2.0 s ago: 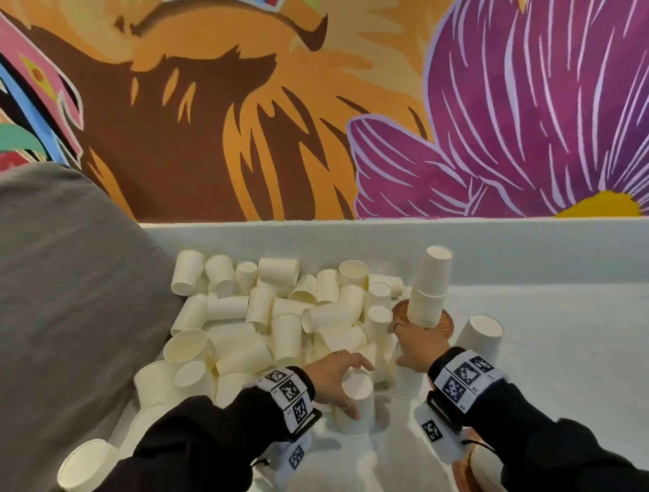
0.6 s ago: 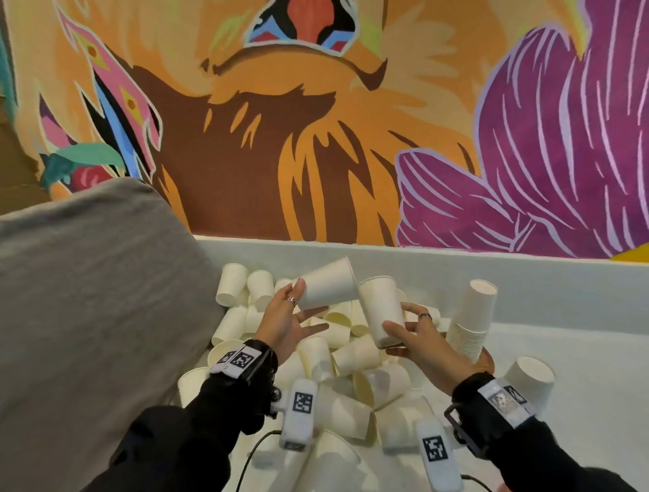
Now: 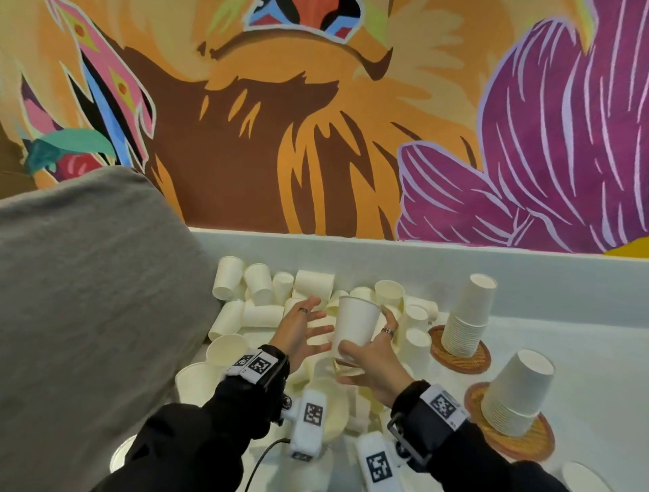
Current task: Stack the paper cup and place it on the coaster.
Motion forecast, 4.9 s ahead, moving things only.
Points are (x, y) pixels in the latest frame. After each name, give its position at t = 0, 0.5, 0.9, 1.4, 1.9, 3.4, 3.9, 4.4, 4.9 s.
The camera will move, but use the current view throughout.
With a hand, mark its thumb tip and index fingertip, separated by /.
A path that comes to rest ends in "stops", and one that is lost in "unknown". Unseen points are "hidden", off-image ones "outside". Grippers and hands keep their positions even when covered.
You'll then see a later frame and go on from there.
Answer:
white paper cup: (329, 408) (329, 408) (329, 408) (318, 480) (338, 457) (39, 344) (31, 340) outside outside
white paper cup: (355, 328) (367, 328) (366, 329) (402, 348) (419, 357) (186, 287) (190, 281) (205, 281) hidden
white paper cup: (124, 453) (124, 453) (124, 453) (124, 453) (124, 453) (124, 453) outside (225, 223) (185, 264)
left hand: (315, 300)/(324, 302) (295, 319)/(302, 317) (296, 345)/(301, 341) (344, 465)/(368, 422) (359, 465)/(376, 408) (195, 322)/(178, 284) (200, 316)/(183, 278) (213, 320)/(197, 277) (184, 306)/(160, 268)
right hand: (340, 347)/(377, 306) (350, 348)/(392, 307) (349, 349)/(390, 306) (380, 369)/(424, 332) (395, 372)/(452, 340) outside/(184, 479) (212, 471)/(200, 456) (255, 232)/(247, 218) (224, 305)/(230, 294)

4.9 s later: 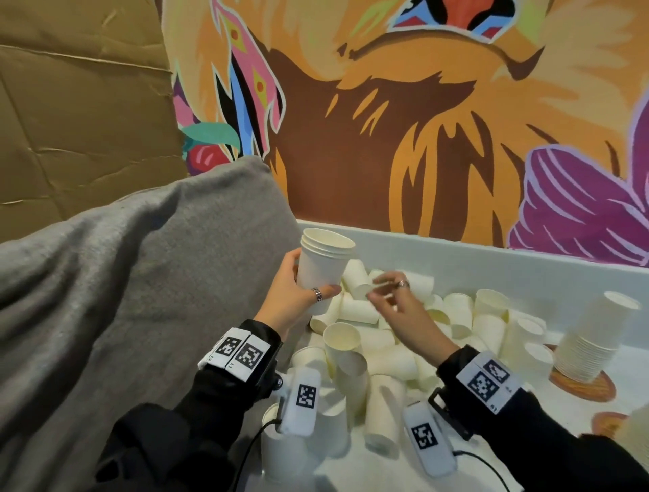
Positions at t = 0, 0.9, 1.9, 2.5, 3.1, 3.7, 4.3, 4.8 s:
white paper cup: (321, 268) (314, 273) (368, 249) (352, 289) (331, 275) (330, 272) (318, 277) (289, 261)
white paper cup: (390, 362) (378, 303) (393, 319) (351, 312) hidden hidden hidden hidden
white paper cup: (331, 421) (331, 421) hidden hidden (363, 387) (384, 298) (336, 286) hidden
left hand: (339, 286)/(313, 249) (333, 283)/(308, 254) (397, 270)/(379, 248) (367, 295)/(340, 259) (346, 278)/(307, 237) (341, 263)/(313, 249) (333, 275)/(293, 254) (297, 254)/(257, 235)
right hand: (370, 290)/(374, 281) (385, 296)/(404, 275) (401, 347)/(414, 304) (362, 345)/(368, 325) (349, 395)/(344, 356) (390, 303)/(391, 293) (351, 290)/(340, 292) (271, 449)/(264, 397)

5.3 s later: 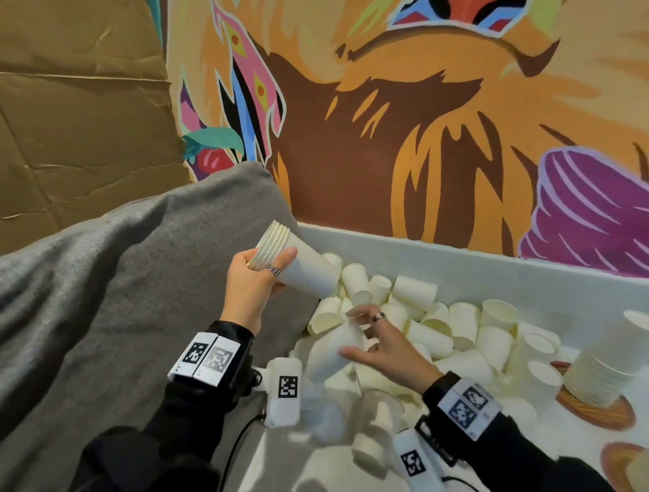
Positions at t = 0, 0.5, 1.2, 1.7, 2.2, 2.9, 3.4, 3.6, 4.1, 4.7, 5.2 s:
white paper cup: (298, 262) (355, 288) (336, 298) (350, 296) (441, 318) outside outside outside outside outside outside
white paper cup: (333, 350) (380, 304) (352, 316) hidden hidden hidden hidden hidden hidden hidden hidden
white paper cup: (376, 431) (376, 431) (381, 439) (424, 319) (454, 279) hidden hidden hidden hidden hidden hidden
left hand: (294, 250)/(288, 252) (359, 274)/(341, 270) (349, 294)/(314, 254) (367, 294)/(344, 250) (458, 331)/(444, 253) outside/(629, 274) outside outside outside (526, 377)/(521, 373) (321, 335)/(326, 324)
right hand: (338, 348)/(348, 316) (398, 305)/(401, 293) (376, 394)/(373, 385) (450, 304)/(446, 295) (469, 290)/(458, 278) outside outside outside outside (614, 347)/(606, 315) (402, 341)/(395, 333)

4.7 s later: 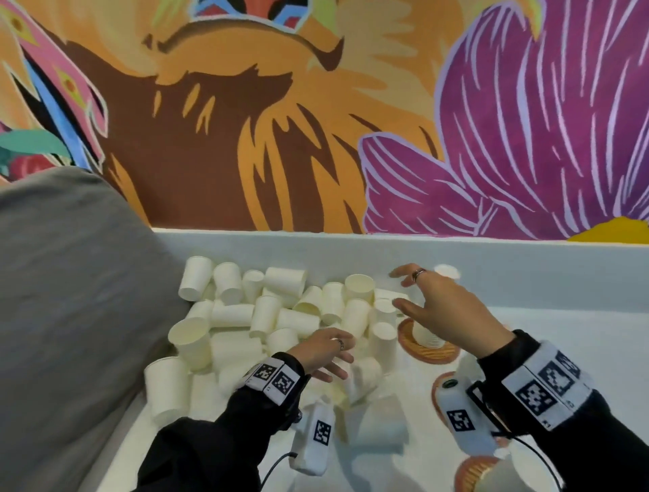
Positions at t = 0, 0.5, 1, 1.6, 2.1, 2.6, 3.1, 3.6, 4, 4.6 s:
white paper cup: (167, 389) (174, 379) (181, 370) (183, 331) (180, 297) (172, 308) (175, 313) (182, 321) (163, 311) (145, 313)
white paper cup: (191, 343) (191, 343) (194, 334) (192, 289) (183, 282) (179, 295) (182, 298) hidden hidden hidden
white paper cup: (246, 378) (246, 378) (246, 378) (246, 378) (246, 378) (245, 380) (241, 325) (188, 277) (174, 290) (153, 299)
white paper cup: (237, 349) (237, 349) (237, 349) (237, 349) (237, 349) (237, 349) (237, 349) (237, 349) (237, 349) (217, 353)
left hand: (352, 338)/(353, 335) (174, 343)/(184, 331) (189, 377)/(175, 351) (200, 346)/(177, 311) (196, 319)/(166, 266) (195, 325)/(161, 286) (196, 329)/(164, 292) (205, 332)/(177, 291) (189, 321)/(141, 270) (172, 327)/(132, 288)
right hand: (390, 298)/(389, 273) (245, 331)/(243, 325) (206, 358)/(200, 354) (203, 296)/(197, 292) (202, 283)/(199, 289) (247, 364)/(252, 365) (254, 310)/(249, 313) (190, 269)/(193, 274) (204, 269)/(198, 289) (219, 364)/(217, 353)

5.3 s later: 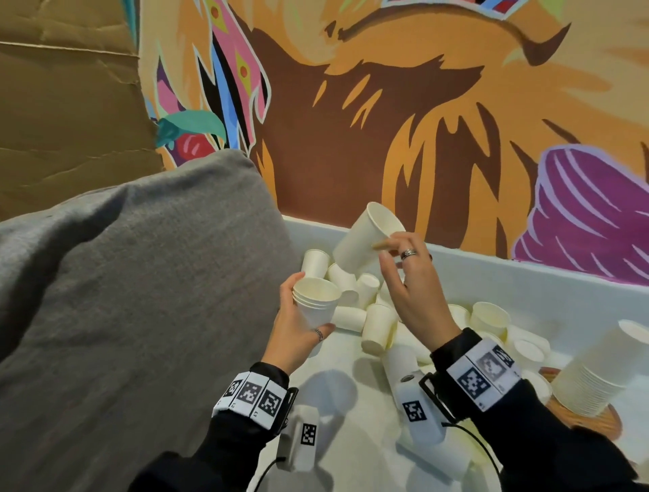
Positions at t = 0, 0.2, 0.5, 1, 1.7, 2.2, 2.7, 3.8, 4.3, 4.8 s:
white paper cup: (315, 306) (328, 310) (345, 308) (345, 310) (342, 311) (352, 303) (356, 311) (347, 317) (362, 314) (495, 335)
white paper cup: (365, 236) (348, 268) (351, 292) (349, 295) hidden hidden hidden hidden hidden hidden
white paper cup: (402, 365) (402, 365) (402, 365) (405, 383) (385, 306) (362, 285) (363, 291) hidden hidden hidden
white paper cup: (436, 453) (436, 453) (436, 453) (436, 453) (436, 453) (436, 453) (436, 453) (419, 268) (368, 299) (574, 321)
left hand: (332, 325)/(306, 275) (344, 330)/(316, 271) (362, 334)/(335, 267) (358, 335)/(337, 278) (353, 336)/(329, 278) (366, 332)/(345, 273) (374, 333)/(345, 273) (366, 339)/(338, 274) (377, 348)/(358, 273) (499, 354)/(475, 264)
right hand: (382, 251)/(372, 249) (370, 271)/(361, 277) (397, 280)/(372, 308) (386, 352)/(395, 363) (394, 290)/(397, 302) (367, 295)/(369, 314) (402, 360)/(409, 377) (426, 283)/(424, 281) (385, 311)/(374, 330) (513, 318)/(505, 311)

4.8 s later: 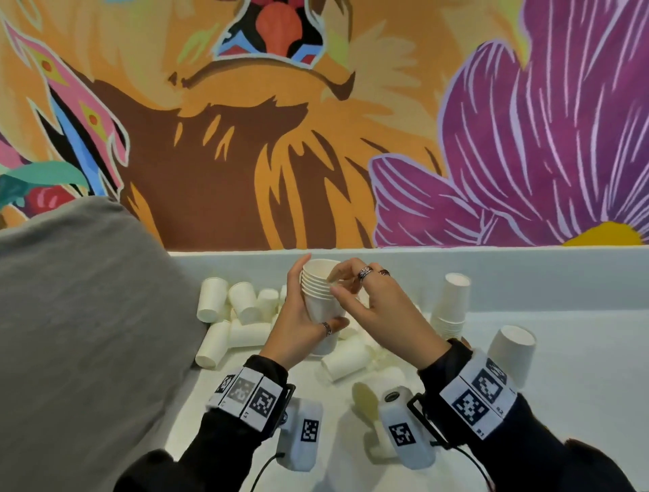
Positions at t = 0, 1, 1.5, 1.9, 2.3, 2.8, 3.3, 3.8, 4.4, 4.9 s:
white paper cup: (321, 302) (555, 375) (577, 427) (589, 457) (566, 463) stops
white paper cup: (347, 359) (347, 359) (347, 359) (347, 359) (347, 359) (347, 359) (352, 355) (360, 358) (341, 344) (334, 337)
white paper cup: (378, 392) (378, 392) (378, 392) (378, 392) (378, 392) (378, 392) (371, 396) (378, 385) (367, 312) (340, 325)
left hand: (346, 319)/(314, 254) (529, 390)/(501, 338) (571, 430)/(546, 365) (589, 467)/(562, 403) (515, 442)/(502, 391) (348, 342)/(353, 330) (348, 357)/(346, 326) (357, 370)/(352, 333) (340, 366)/(335, 325) (341, 361)/(328, 323)
right hand: (332, 286)/(328, 283) (582, 397)/(545, 335) (585, 453)/(548, 385) (589, 339)/(571, 341) (578, 314)/(545, 308) (414, 293)/(408, 304) (366, 390)/(367, 365) (386, 359)/(371, 345) (388, 297)/(374, 280) (403, 332)/(388, 322)

